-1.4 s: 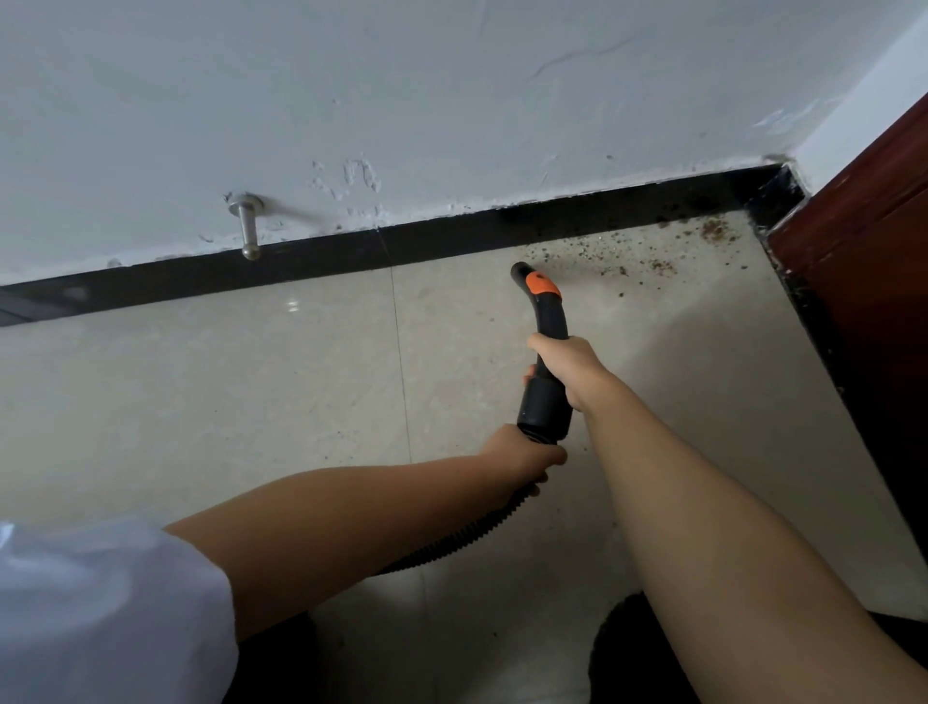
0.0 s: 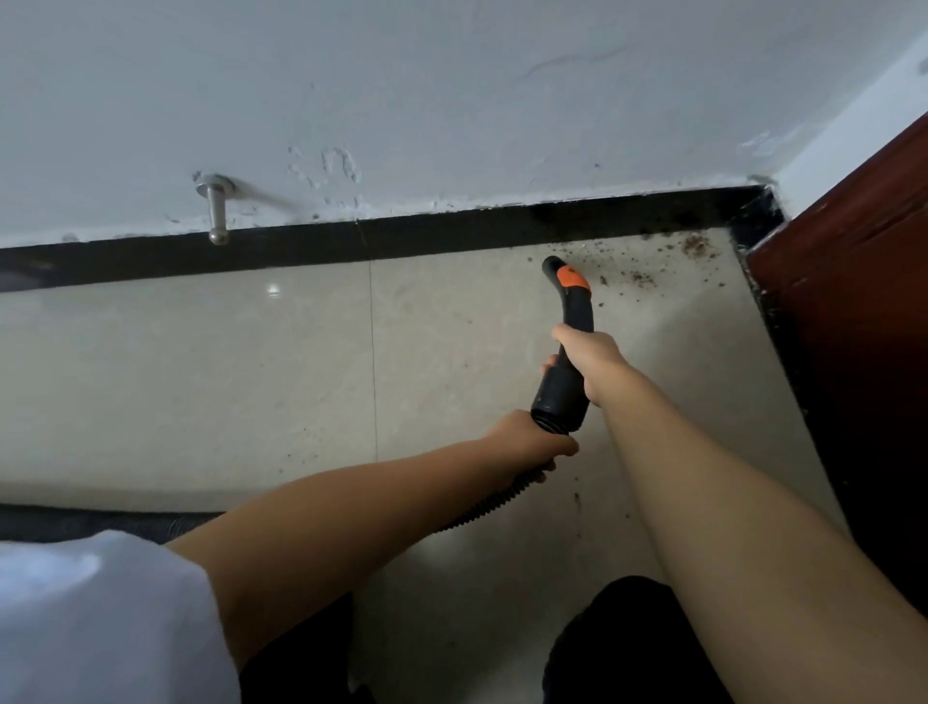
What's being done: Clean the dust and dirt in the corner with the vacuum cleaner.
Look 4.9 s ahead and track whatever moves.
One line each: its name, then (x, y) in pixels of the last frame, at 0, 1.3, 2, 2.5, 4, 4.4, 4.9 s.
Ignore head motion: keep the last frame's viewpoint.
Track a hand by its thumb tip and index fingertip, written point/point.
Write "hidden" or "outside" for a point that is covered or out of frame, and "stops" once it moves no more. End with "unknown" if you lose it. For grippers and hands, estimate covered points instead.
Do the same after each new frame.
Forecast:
black vacuum hose with orange-trimmed handle: (560, 399) (589, 364) (591, 429) (604, 459) (631, 419) (627, 408) (633, 405)
left hand: (572, 447)/(554, 439) (613, 411)/(596, 407) (605, 475)/(595, 462) (606, 510)/(598, 492) (628, 462)/(616, 450) (629, 450)/(619, 440) (637, 446)/(627, 434)
right hand: (551, 339)/(559, 345) (556, 314)/(563, 318) (576, 363)/(584, 367) (608, 391)/(613, 398) (643, 359)/(647, 366) (630, 345)/(634, 353) (638, 341)/(645, 349)

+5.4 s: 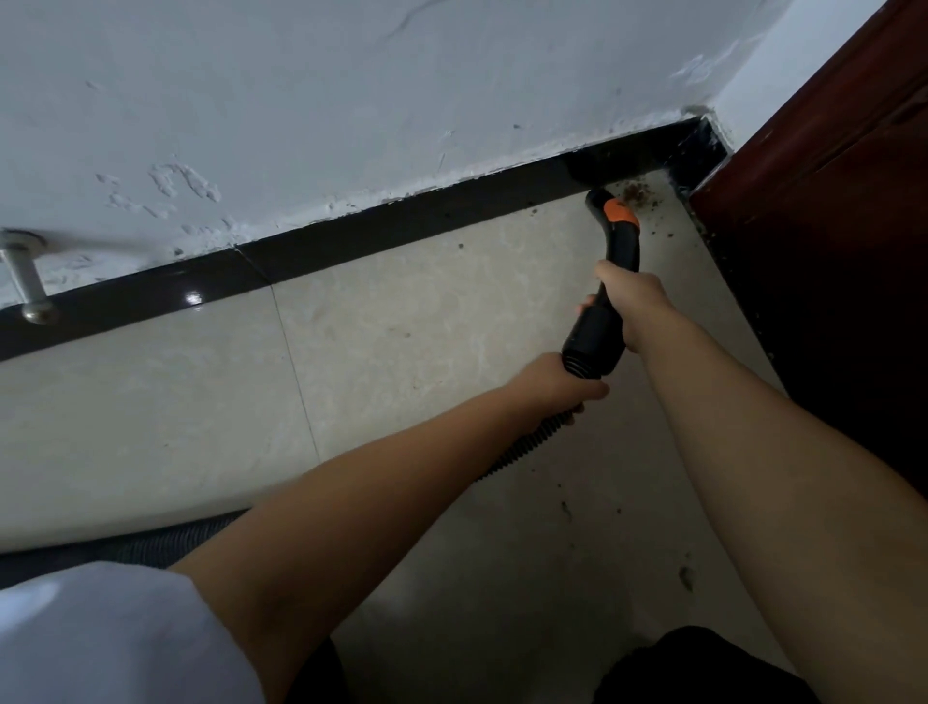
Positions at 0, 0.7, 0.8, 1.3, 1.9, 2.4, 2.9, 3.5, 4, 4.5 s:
black vacuum hose with orange-trimmed handle: (594, 344) (581, 388) (593, 393) (659, 378) (679, 373) (692, 344) (708, 313) (705, 375) (696, 344) (687, 346)
left hand: (602, 392)/(584, 379) (599, 439)/(586, 426) (606, 444)/(592, 429) (659, 425)/(646, 411) (686, 420)/(668, 406) (703, 390)/(689, 380) (723, 358)/(706, 352) (724, 423)/(711, 413) (709, 391)/(695, 384) (705, 393)/(693, 385)
right hand: (589, 278)/(595, 285) (561, 317)/(567, 321) (580, 319)/(588, 326) (667, 310)/(668, 320) (677, 304)/(679, 313) (683, 277)/(683, 286) (691, 249)/(692, 256) (681, 304)/(683, 314) (675, 279)/(677, 289) (659, 283)/(661, 287)

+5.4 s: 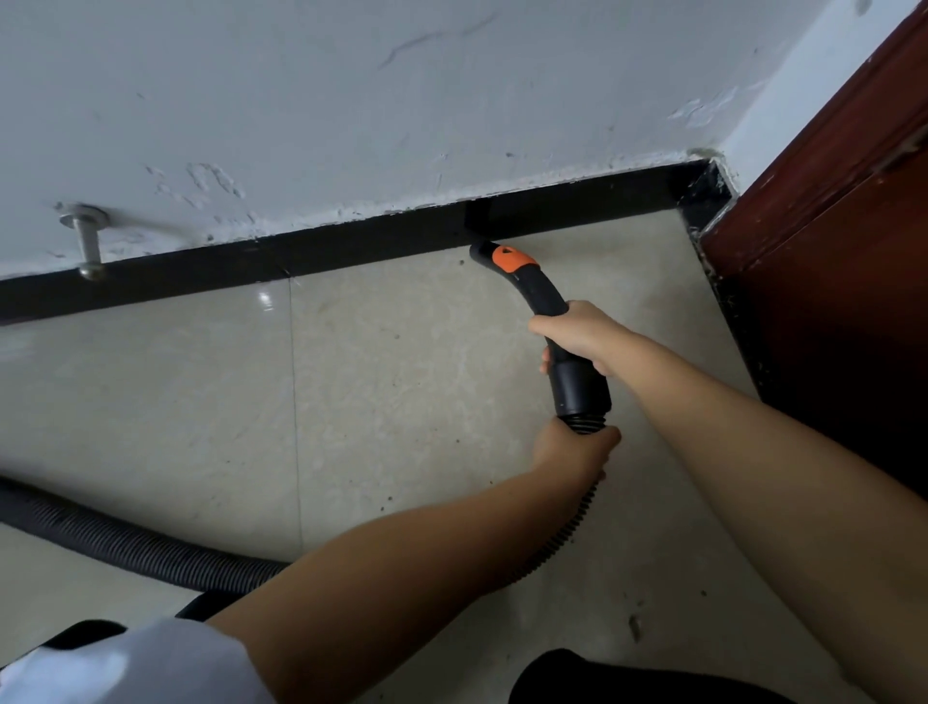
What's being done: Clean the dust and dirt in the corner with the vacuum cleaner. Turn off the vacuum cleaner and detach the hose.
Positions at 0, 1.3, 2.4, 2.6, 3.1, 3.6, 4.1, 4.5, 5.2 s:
black vacuum hose with orange-trimmed handle: (580, 389) (359, 562) hidden hidden hidden hidden hidden hidden hidden
left hand: (613, 436)/(602, 429) (425, 582)/(410, 597) unknown
right hand: (535, 335)/(539, 331) (272, 533)/(275, 520) unknown

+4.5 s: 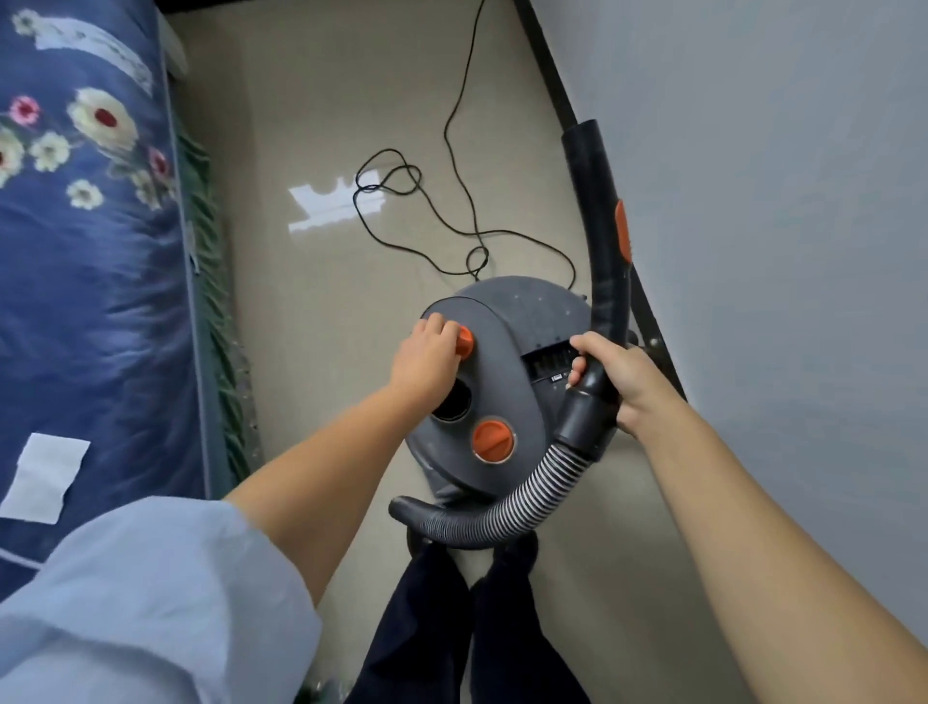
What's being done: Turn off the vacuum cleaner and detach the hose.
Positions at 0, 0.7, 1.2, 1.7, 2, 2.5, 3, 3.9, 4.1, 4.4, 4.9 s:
black vacuum hose with orange-trimmed handle: (587, 418) (573, 402) (658, 320) (678, 347) (618, 334) (523, 277) (622, 222) (605, 411) (593, 401) (585, 395) (584, 397)
left hand: (456, 349)/(453, 328) (486, 346)/(473, 345) (616, 541)/(610, 487) (618, 618)/(646, 582) (632, 679)/(628, 576) (185, 545)/(244, 519) (434, 29)/(464, 92) (642, 318)/(649, 297) (637, 359)/(620, 328) (632, 355)/(618, 325) (633, 357)/(631, 325)
right hand: (564, 346)/(576, 351) (568, 337)/(583, 340) (836, 240)/(862, 261) (900, 566)/outside outside/(780, 586) outside/(811, 655) (679, 324)/(716, 288) (630, 412)/(629, 412) (655, 373)/(631, 390) (632, 357)/(620, 377) (628, 360)/(619, 378)

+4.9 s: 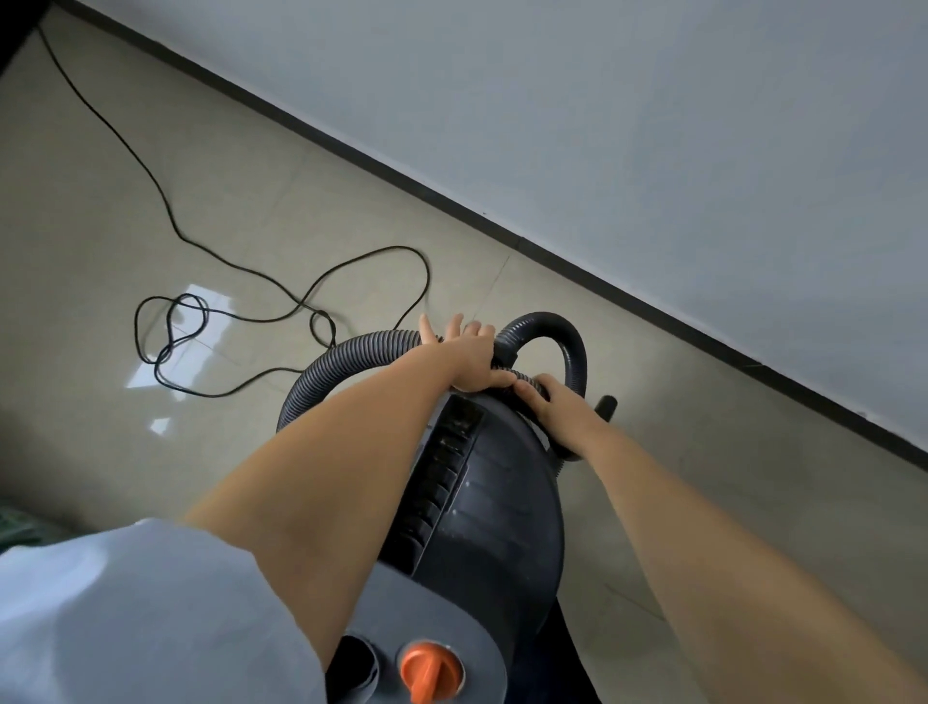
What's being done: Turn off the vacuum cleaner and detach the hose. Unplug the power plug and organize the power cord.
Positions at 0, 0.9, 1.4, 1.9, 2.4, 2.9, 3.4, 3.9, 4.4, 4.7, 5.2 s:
black vacuum hose with orange-trimmed handle: (521, 376) (327, 369) (441, 379) stops
black power cord with plug: (296, 302) (296, 302) (296, 302) (296, 302) (296, 302) (296, 302) (296, 302) (296, 302) (26, 33) (17, 35) outside
left hand: (514, 373)/(487, 325) outside unknown
right hand: (511, 380)/(521, 398) outside/(51, 609) outside unknown

